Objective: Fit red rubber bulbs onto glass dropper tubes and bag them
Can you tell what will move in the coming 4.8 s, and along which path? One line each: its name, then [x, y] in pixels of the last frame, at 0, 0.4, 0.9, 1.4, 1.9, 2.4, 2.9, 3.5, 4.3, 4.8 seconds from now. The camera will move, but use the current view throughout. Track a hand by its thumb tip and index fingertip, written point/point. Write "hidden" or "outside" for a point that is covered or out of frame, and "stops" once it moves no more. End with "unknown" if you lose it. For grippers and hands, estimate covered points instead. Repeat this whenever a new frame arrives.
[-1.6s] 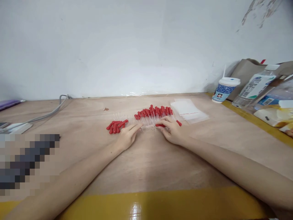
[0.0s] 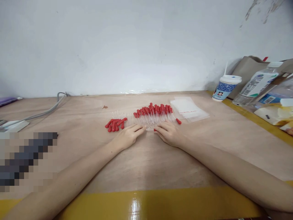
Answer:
red rubber bulb: [157, 130] [158, 127] [158, 129] [156, 128] [156, 96] [144, 108] hidden hidden hidden hidden
clear glass dropper tube: [148, 130] [148, 128] [148, 130] [147, 129] [154, 107] hidden hidden hidden hidden hidden
red rubber bulb: [179, 121] [179, 121] [179, 121] [179, 121] [179, 121] [179, 121] [179, 121] [181, 120] [156, 126] [156, 128]
left hand: [137, 131]/[147, 128] [138, 130]/[146, 127] [142, 132]/[148, 129] [142, 132]/[148, 129] [130, 122]/[129, 118] [126, 120]/[127, 118] [128, 120]/[130, 119] [128, 118]/[129, 118] [128, 120]/[128, 114] [134, 118]/[130, 120]
right hand: [156, 131]/[154, 131] [158, 128]/[155, 128] [156, 131]/[154, 131] [153, 130]/[151, 130] [153, 98]/[153, 96] [141, 106]/[144, 104] [179, 117]/[183, 117] [178, 120]/[181, 121] [156, 129]/[155, 128] [157, 130]/[155, 129]

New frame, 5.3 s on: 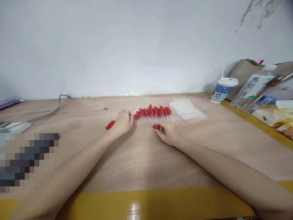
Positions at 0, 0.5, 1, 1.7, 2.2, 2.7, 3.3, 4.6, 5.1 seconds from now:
red rubber bulb: [156, 127] [157, 126] [156, 128] [155, 129] [156, 129] [156, 125] [163, 101] hidden hidden
clear glass dropper tube: [135, 112] [147, 127] [148, 128] [148, 129] [146, 130] [148, 129] hidden hidden hidden
red rubber bulb: hidden hidden hidden hidden hidden hidden hidden [136, 121] [144, 125]
left hand: [133, 115]/[132, 118] [137, 129]/[145, 126] [138, 131]/[147, 128] [138, 131]/[147, 129] [141, 131]/[145, 130] [144, 132]/[147, 129] [143, 132]/[145, 128] [129, 122]/[130, 122] [121, 111]/[118, 115]
right hand: [156, 130]/[154, 128] [156, 129]/[153, 127] [155, 129]/[152, 127] [155, 131]/[152, 130] [155, 130]/[152, 130] [154, 127]/[152, 124] [160, 101]/[161, 101] [136, 123]/[137, 122] [146, 128]/[147, 128]

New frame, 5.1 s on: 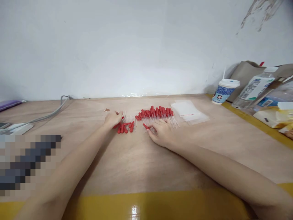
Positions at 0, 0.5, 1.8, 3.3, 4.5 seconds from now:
red rubber bulb: [146, 126] [157, 129] [158, 127] [143, 129] [144, 136]
clear glass dropper tube: hidden hidden hidden [161, 127] [153, 135]
left hand: [123, 112]/[120, 116] [130, 115]/[128, 116] [138, 114]/[138, 120] [146, 131]/[143, 121] [150, 137]/[150, 138]
right hand: [148, 129]/[149, 129] [160, 131]/[160, 131] [162, 130]/[161, 130] [163, 129]/[160, 127] [157, 138]/[153, 136]

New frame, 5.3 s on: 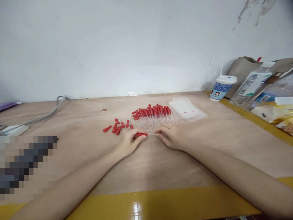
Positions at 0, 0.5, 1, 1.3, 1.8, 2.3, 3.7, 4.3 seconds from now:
red rubber bulb: [142, 134] [143, 137] [143, 137] [149, 124] [150, 111] hidden hidden hidden
clear glass dropper tube: [153, 134] [153, 136] [152, 137] [159, 127] hidden hidden hidden hidden
red rubber bulb: hidden hidden hidden hidden hidden [136, 113] [157, 131] [158, 132]
clear glass dropper tube: hidden hidden hidden hidden hidden [129, 119] [148, 132] [149, 133]
left hand: [145, 137]/[146, 135] [149, 140]/[148, 137] [148, 139]/[149, 136] [144, 136]/[142, 128] [141, 134]/[138, 136] [127, 123]/[127, 125] [142, 134]/[146, 132] [142, 135]/[147, 133]
right hand: [158, 134]/[157, 135] [156, 136]/[155, 138] [153, 136]/[153, 138] [160, 128]/[159, 130] [148, 112]/[151, 116] [139, 109]/[139, 111] [157, 133]/[151, 132] [156, 136]/[154, 133]

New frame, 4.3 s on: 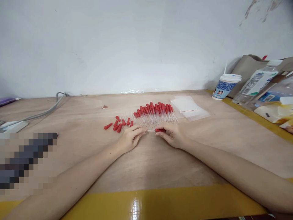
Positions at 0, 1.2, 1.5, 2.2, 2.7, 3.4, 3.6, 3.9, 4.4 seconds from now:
red rubber bulb: [160, 130] [163, 128] [162, 130] [160, 132] [141, 104] [142, 107] hidden hidden hidden
clear glass dropper tube: [150, 131] [151, 129] [150, 131] [149, 133] [135, 113] hidden hidden hidden hidden
left hand: [144, 133]/[149, 131] [144, 133]/[147, 129] [143, 133]/[146, 131] [143, 134]/[147, 132] [134, 117]/[135, 118] [151, 116]/[146, 115] [132, 119]/[132, 117] [130, 128]/[127, 124] [129, 126]/[129, 124]
right hand: [158, 134]/[155, 131] [162, 129]/[160, 129] [160, 133]/[158, 132] [157, 134]/[156, 133] [166, 122]/[164, 119] [165, 125]/[162, 124] [163, 125]/[161, 126] [145, 127]/[144, 127] [136, 130]/[134, 127]

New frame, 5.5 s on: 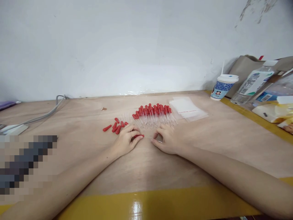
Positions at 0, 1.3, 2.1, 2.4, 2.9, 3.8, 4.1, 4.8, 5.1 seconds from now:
red rubber bulb: [139, 136] [145, 136] [144, 136] [144, 136] [145, 137] [154, 109] [150, 108] hidden hidden
clear glass dropper tube: hidden hidden hidden hidden hidden hidden hidden [135, 125] [145, 134]
left hand: [142, 136]/[143, 136] [148, 137]/[150, 137] [148, 138]/[150, 136] [148, 138]/[150, 137] [148, 139]/[150, 138] [138, 131]/[131, 124] [132, 125]/[130, 123] [132, 126]/[133, 126] [134, 127]/[136, 127]
right hand: [152, 140]/[156, 139] [156, 134]/[155, 137] [158, 134]/[157, 136] [156, 136]/[156, 137] [154, 135]/[157, 142] [151, 111]/[153, 115] [146, 109]/[150, 112] [136, 125]/[138, 128] [150, 137]/[150, 138]

